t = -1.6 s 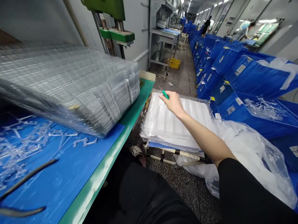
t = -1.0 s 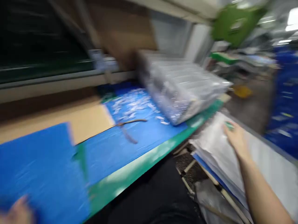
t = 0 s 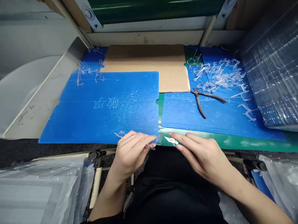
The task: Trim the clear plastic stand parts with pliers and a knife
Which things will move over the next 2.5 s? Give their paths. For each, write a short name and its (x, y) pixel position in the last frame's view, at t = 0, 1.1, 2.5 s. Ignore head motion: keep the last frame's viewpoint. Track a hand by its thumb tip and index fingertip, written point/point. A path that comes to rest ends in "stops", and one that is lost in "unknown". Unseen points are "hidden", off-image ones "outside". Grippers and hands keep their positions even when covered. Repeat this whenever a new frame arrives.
green utility knife: (174, 142) (184, 132) (181, 134)
clear plastic stand part: (140, 141) (163, 152) (174, 167)
left hand: (150, 142)/(156, 139) (165, 157)/(169, 154) (162, 155)/(172, 160)
right hand: (178, 146)/(169, 135) (187, 137)/(178, 125) (187, 144)/(182, 126)

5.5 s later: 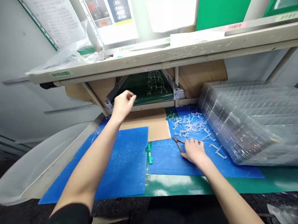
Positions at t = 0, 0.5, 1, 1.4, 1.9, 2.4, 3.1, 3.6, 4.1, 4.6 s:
grey-handled cutting pliers: (179, 144) (207, 170) (172, 185) (168, 186) (172, 185) (183, 180) (226, 204) (220, 198) (192, 195) (181, 187)
clear plastic stand part: (150, 85) (152, 90) (156, 161) (158, 168) (162, 168) (172, 167) (168, 167) stops
clear plastic stand part: (162, 83) (166, 90) (181, 159) (183, 165) (187, 165) (193, 165) (205, 176) (193, 179) (174, 156) (171, 168)
clear zigzag plastic runner: (156, 85) (159, 87) (167, 159) (170, 168) (174, 168) (184, 165) (194, 173) (180, 176) (185, 160) (184, 168)
left hand: (134, 99)/(134, 100) (156, 88)/(152, 92) (155, 159)/(156, 168) (160, 168)/(159, 178) (165, 168)/(163, 179) (174, 164)/(171, 174) (202, 171)/(206, 172) (190, 177)/(193, 176) (180, 158)/(173, 161) (173, 169)/(170, 172)
right hand: (182, 151)/(186, 145) (203, 179)/(199, 177) (171, 199)/(171, 200) (167, 202)/(169, 206) (170, 201)/(172, 207) (180, 191)/(182, 201) outside outside/(213, 222) (193, 219)/(188, 218) (178, 205)/(180, 210)

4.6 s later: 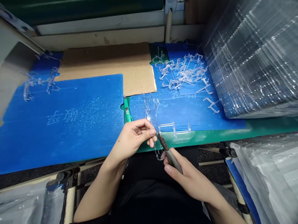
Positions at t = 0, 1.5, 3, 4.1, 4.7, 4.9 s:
green utility knife: (127, 111) (127, 111) (120, 109) (142, 143) (143, 151) (144, 149)
grey-handled cutting pliers: (168, 153) (180, 151) (179, 104) stops
clear plastic stand part: (155, 131) (168, 131) (82, 135) (107, 149) stops
clear zigzag plastic runner: (175, 129) (186, 129) hidden hidden hidden hidden
left hand: (158, 130)/(154, 134) (172, 130)/(166, 135) (77, 129)/(93, 128) (118, 151)/(122, 148) (122, 150)/(126, 148) (123, 150)/(127, 148)
right hand: (163, 166)/(164, 166) (176, 164)/(173, 163) (121, 106)/(130, 100) (146, 148)/(141, 142) (146, 156)/(139, 144) (148, 154)/(142, 142)

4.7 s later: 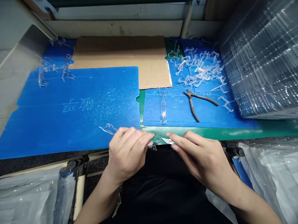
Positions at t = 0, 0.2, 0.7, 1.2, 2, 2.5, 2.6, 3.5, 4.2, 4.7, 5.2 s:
green utility knife: (171, 142) (172, 140) (180, 123) (173, 144) (180, 150) (189, 134) (194, 136) (215, 155) (195, 155) (197, 157) (197, 153)
clear plastic stand part: (135, 136) (135, 136) (142, 143) (157, 146) (162, 153) (165, 150) (166, 144) (168, 138) (142, 138) (145, 139) (147, 139)
left hand: (149, 140)/(153, 137) (149, 140)/(154, 138) (154, 147)/(159, 146) (149, 143)/(162, 153) (154, 151)/(165, 161) (162, 148)/(172, 155) (158, 137)/(165, 137) (169, 138)/(176, 131) (166, 149)/(160, 143) (167, 151)/(161, 146) (169, 152)/(162, 148)
right hand: (174, 147)/(166, 135) (176, 145)/(167, 134) (179, 128)/(175, 121) (173, 149)/(165, 136) (176, 157)/(171, 138) (182, 139)/(174, 128) (182, 139)/(177, 131) (184, 144)/(183, 146) (188, 158)/(182, 149) (190, 159)/(182, 151) (191, 155)/(183, 148)

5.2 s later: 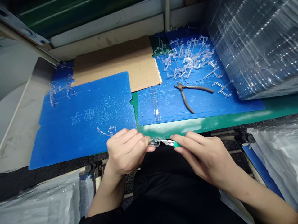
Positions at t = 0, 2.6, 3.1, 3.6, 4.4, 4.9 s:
green utility knife: (175, 144) outside outside outside (191, 139) (196, 125)
clear plastic stand part: (156, 105) hidden hidden hidden (150, 134) (161, 143)
clear plastic stand part: (133, 137) outside hidden hidden hidden hidden
right hand: (177, 147)/(172, 141) outside outside outside/(288, 118) (192, 144)/(185, 131) (198, 129)/(190, 122)

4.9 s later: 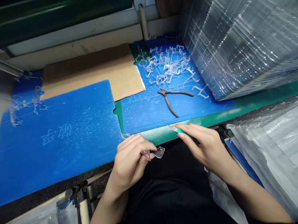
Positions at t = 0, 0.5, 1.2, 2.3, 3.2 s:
green utility knife: (178, 130) (164, 155) (162, 152) (184, 134) (176, 152)
clear plastic stand part: (148, 151) (151, 154) (150, 157) (148, 124) (124, 143)
left hand: (152, 156)/(156, 154) (142, 155)/(156, 161) (142, 161)/(155, 167) (141, 139)/(129, 118) (149, 150)/(146, 146)
right hand: (181, 134)/(173, 127) (173, 159)/(158, 140) (168, 154)/(155, 136) (165, 135)/(167, 139) (161, 162)/(158, 143)

